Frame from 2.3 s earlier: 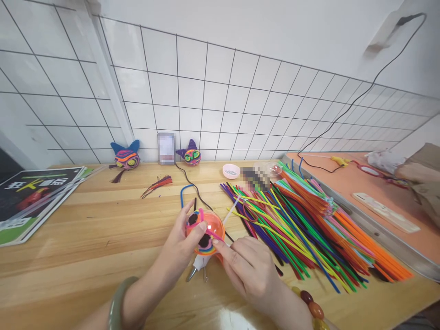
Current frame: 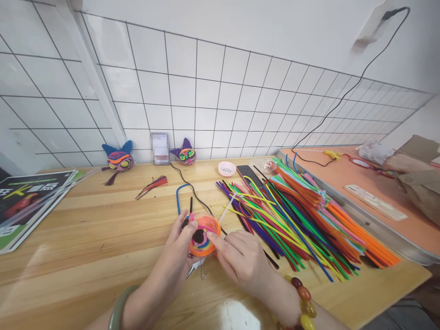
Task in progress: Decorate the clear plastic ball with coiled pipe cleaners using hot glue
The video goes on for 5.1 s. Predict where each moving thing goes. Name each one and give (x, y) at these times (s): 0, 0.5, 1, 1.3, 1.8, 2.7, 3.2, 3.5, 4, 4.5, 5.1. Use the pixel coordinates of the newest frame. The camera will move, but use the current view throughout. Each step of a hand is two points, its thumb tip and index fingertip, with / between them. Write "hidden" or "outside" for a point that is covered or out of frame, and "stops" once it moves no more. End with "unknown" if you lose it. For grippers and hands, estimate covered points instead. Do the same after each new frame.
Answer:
left hand: (198, 220)/(190, 209) (198, 219)/(200, 214) (199, 219)/(198, 213) (198, 220)/(198, 212) (196, 220)/(187, 210) (198, 220)/(188, 207) (196, 217)/(193, 206) (200, 223)/(190, 206) (202, 221)/(198, 210) (203, 223)/(201, 213) (204, 219)/(202, 213)

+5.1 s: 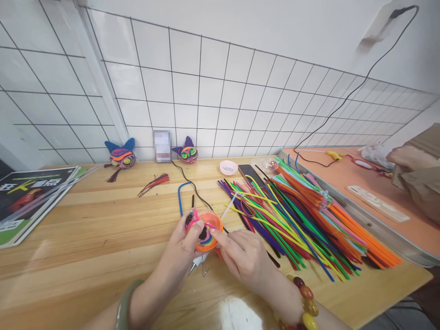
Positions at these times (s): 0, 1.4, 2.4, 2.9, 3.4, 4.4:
left hand: (207, 217)/(205, 211) (205, 217)/(205, 212) (201, 216)/(201, 208) (197, 212)/(202, 207) (192, 213)/(193, 203) (212, 222)/(194, 201)

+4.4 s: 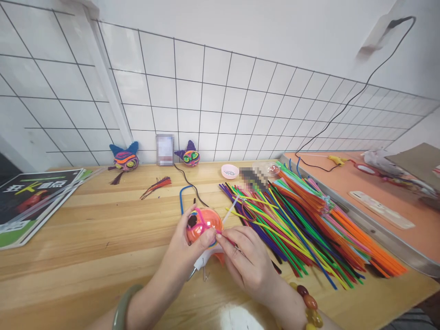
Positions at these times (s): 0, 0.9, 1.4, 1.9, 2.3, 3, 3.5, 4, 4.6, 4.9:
ball decorated with orange and rainbow coils: (204, 228) (205, 227) (209, 230) (211, 232) stops
pink pipe cleaner: (210, 227) (215, 231) (216, 228) (217, 229) (217, 230) (219, 228) (221, 222) stops
left hand: (213, 226)/(196, 205) (213, 228)/(195, 203) (216, 232)/(202, 206) (218, 234)/(205, 208) (219, 234)/(205, 208) (219, 232)/(208, 210) (219, 228)/(206, 211) (221, 229)/(211, 215) (218, 231)/(209, 213) (218, 229)/(208, 212)
right hand: (229, 248)/(215, 237) (231, 246)/(217, 236) (234, 244)/(221, 236) (234, 240)/(221, 229) (236, 240)/(221, 230) (234, 234)/(225, 233) (230, 231)/(225, 233) (228, 228)/(224, 229) stops

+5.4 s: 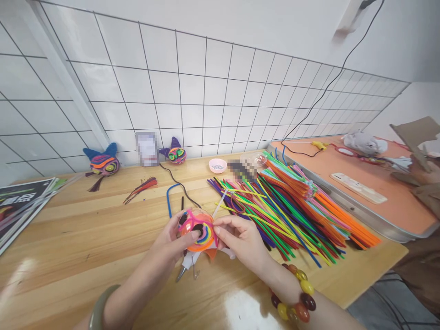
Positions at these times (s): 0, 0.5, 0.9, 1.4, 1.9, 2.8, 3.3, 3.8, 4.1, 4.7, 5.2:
ball decorated with orange and rainbow coils: (198, 230) (191, 222) (192, 223) (198, 231) (198, 231) (198, 231) (198, 231) (195, 225) (193, 222) (195, 226) (197, 234)
pink pipe cleaner: (208, 220) (204, 233) (205, 233) (209, 221) (210, 222) (209, 222) (209, 221) (207, 221) (206, 228) (208, 220) (210, 222)
left hand: (202, 226)/(194, 210) (206, 239)/(177, 198) (204, 239)/(177, 198) (197, 223)/(188, 208) (198, 224)/(193, 210) unknown
right hand: (214, 227)/(211, 228) (212, 229)/(212, 229) (212, 229)/(213, 229) (212, 229)/(214, 229) (211, 228)/(214, 231) (212, 229)/(215, 231) (212, 230)/(214, 231) (211, 231)/(213, 231) (210, 231)/(214, 233) (210, 232)/(214, 233) (218, 239)/(204, 237)

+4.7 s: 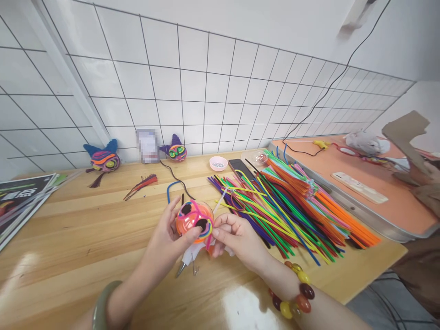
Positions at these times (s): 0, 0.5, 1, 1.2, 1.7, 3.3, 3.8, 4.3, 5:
ball decorated with orange and rainbow coils: (195, 223) (197, 230) (196, 231) (196, 233) (195, 228) stops
left hand: (200, 225)/(180, 197) (196, 214)/(200, 212) (199, 217)/(197, 210) (200, 218)/(196, 210) (199, 216)/(197, 212) (201, 221)/(192, 208) stops
right hand: (210, 228)/(214, 230) (218, 236)/(204, 234) (214, 246)/(198, 247) (214, 249)/(202, 249) (209, 248)/(202, 247) (207, 240)/(209, 244) (206, 239)/(210, 244) (204, 239)/(209, 213) (206, 238)/(207, 218)

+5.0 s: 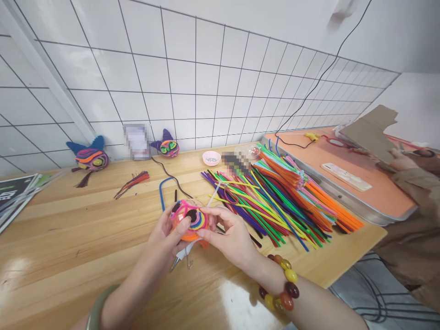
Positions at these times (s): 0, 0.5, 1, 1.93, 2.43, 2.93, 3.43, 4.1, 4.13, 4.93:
ball decorated with orange and rainbow coils: (190, 221) (190, 221) (190, 220) (191, 225) (189, 228) (189, 227) (189, 228) (185, 231) (184, 231) (190, 225)
pink pipe cleaner: (201, 210) (201, 210) (200, 209) (196, 211) (191, 220) (191, 219) (192, 222) (194, 233) (194, 233) (195, 218)
left hand: (194, 217)/(187, 203) (193, 216)/(186, 203) (193, 216)/(187, 203) (184, 208)/(188, 204) (189, 213)/(182, 204) (191, 214)/(187, 205) (182, 209)/(188, 211) (193, 221)/(183, 202) (192, 220)/(184, 202) (177, 207)/(184, 200)
right hand: (198, 232)/(199, 213) (198, 233)/(199, 213) (199, 233)/(200, 213) (196, 237)/(196, 216) (192, 242)/(189, 224) (194, 241)/(189, 225) (193, 241)/(194, 229) (201, 248)/(193, 234) (201, 247)/(192, 233) (206, 228)/(201, 220)

